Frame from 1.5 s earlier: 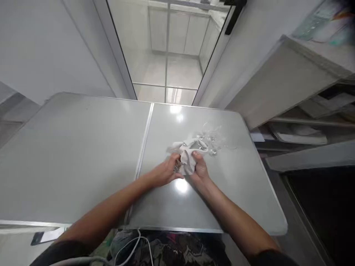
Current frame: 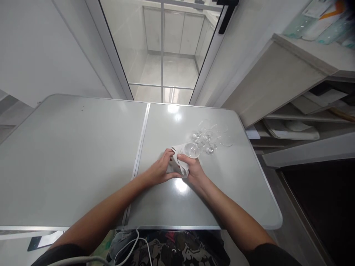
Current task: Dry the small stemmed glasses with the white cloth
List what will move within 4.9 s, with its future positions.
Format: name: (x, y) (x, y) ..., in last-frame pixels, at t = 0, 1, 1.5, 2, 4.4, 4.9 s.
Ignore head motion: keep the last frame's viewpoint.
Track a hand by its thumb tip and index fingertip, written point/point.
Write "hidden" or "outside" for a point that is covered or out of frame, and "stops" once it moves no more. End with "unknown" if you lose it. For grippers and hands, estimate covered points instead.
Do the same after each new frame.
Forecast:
white cloth: (180, 161) (178, 171) (173, 159) (175, 167) (185, 149) (182, 152)
small clear stemmed glass: (187, 154) (172, 170) (168, 160) (171, 164) (169, 153) (169, 152)
left hand: (181, 177)/(178, 157) (176, 177)/(174, 162) (173, 162)/(167, 159) (171, 165)/(170, 161) (164, 156)/(161, 150) (159, 156)/(156, 149)
right hand: (178, 156)/(179, 152) (166, 185)/(162, 174) (172, 168)/(171, 159) (166, 177)/(165, 171) (196, 144)/(179, 142) unknown

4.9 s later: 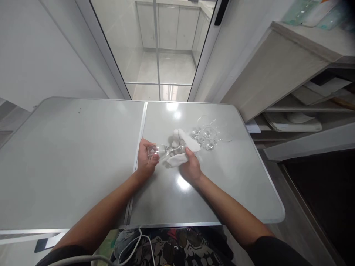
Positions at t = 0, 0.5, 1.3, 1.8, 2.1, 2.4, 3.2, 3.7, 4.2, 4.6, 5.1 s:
white cloth: (180, 150) (177, 153) (168, 180) (186, 171) (182, 167) (189, 170) (188, 164) (178, 163) (172, 166) (172, 166) (169, 166)
small clear stemmed glass: (165, 151) (163, 155) (149, 147) (155, 153) (160, 151) (181, 136) (192, 131) (196, 129) hidden hidden hidden
left hand: (157, 155)/(154, 148) (168, 161)/(159, 148) (150, 144)/(144, 138) (161, 162)/(147, 143) (162, 164)/(151, 145) (150, 149)/(150, 140) (158, 148)/(158, 143) (170, 144)/(174, 137) (216, 135)/(224, 129) (212, 132)/(224, 134) (199, 131)/(211, 137)

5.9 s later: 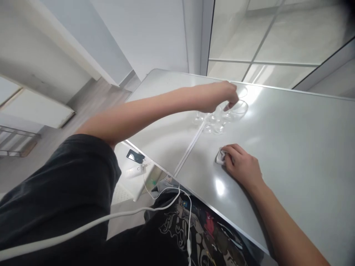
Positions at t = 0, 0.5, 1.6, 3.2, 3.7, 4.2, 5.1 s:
white cloth: (221, 157) (221, 157) (221, 157) (224, 159) (236, 158) (226, 167) hidden
bunch of small clear stemmed glasses: (219, 117) (177, 112) (165, 108) stops
left hand: (214, 105)/(227, 112) (169, 106)/(179, 107) (160, 106)/(165, 101) unknown
right hand: (229, 155)/(222, 151) (230, 155)/(222, 151) (231, 155)/(222, 151) (231, 155)/(225, 151) (231, 156)/(244, 149) (225, 178)/(226, 163) unknown

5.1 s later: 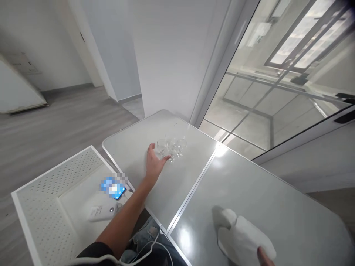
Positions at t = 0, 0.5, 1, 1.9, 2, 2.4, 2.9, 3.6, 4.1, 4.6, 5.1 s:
small clear stemmed glass: (160, 150) (158, 150) (215, 192) (232, 188) (228, 187) (227, 187) (228, 189) (230, 188) (228, 187) (227, 187) (230, 187)
left hand: (170, 156)/(156, 145) (164, 153)/(159, 146) (213, 198)/(215, 181) (221, 189)/(226, 181) (221, 189)/(227, 181) (221, 189)/(225, 181) (222, 190)/(228, 181) stops

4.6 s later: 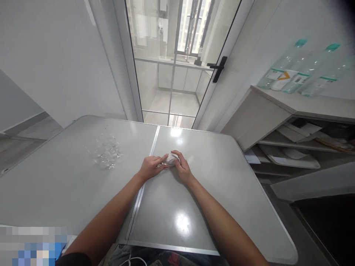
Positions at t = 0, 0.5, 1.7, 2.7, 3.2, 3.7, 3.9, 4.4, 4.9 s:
white cloth: (172, 160) (174, 158) (172, 158) (184, 153) (174, 161) (178, 156) (179, 155) (176, 161) (178, 155)
small clear stemmed glass: (168, 161) (170, 160) (169, 159) (170, 163) (173, 169) (167, 157) (166, 157) (170, 166) (168, 156)
left hand: (168, 166)/(168, 155) (168, 166)/(168, 155) (166, 162)/(166, 155) (167, 166)/(164, 161) (168, 171)/(162, 166) (163, 158)/(156, 158) (162, 159)/(155, 159) (168, 170)/(164, 169) (164, 160)/(157, 160)
right hand: (177, 157)/(172, 153) (179, 157)/(175, 152) (181, 155)/(176, 151) (189, 151)/(184, 149) (181, 155)/(175, 158) unknown

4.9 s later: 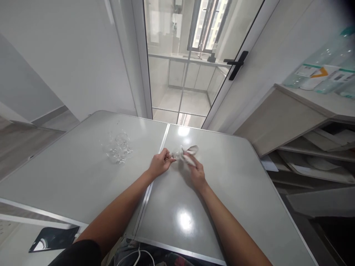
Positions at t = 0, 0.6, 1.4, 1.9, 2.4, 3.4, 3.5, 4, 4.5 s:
white cloth: (189, 155) (186, 161) (188, 156) (185, 157) (182, 158) (185, 163) (184, 163) (174, 169) (173, 172)
small clear stemmed glass: (178, 155) (184, 168) (180, 162) (183, 167) (176, 151) (182, 162) (181, 160) (173, 146) (170, 149)
left hand: (173, 159)/(167, 158) (178, 169)/(172, 168) (173, 165)/(172, 165) (177, 169)/(171, 172) (172, 157)/(166, 159) (177, 167)/(170, 171) (177, 167)/(171, 170) (172, 155)/(170, 146) (173, 155)/(171, 149)
right hand: (188, 161)/(187, 154) (190, 157)/(184, 157) (182, 169)/(178, 159) unknown

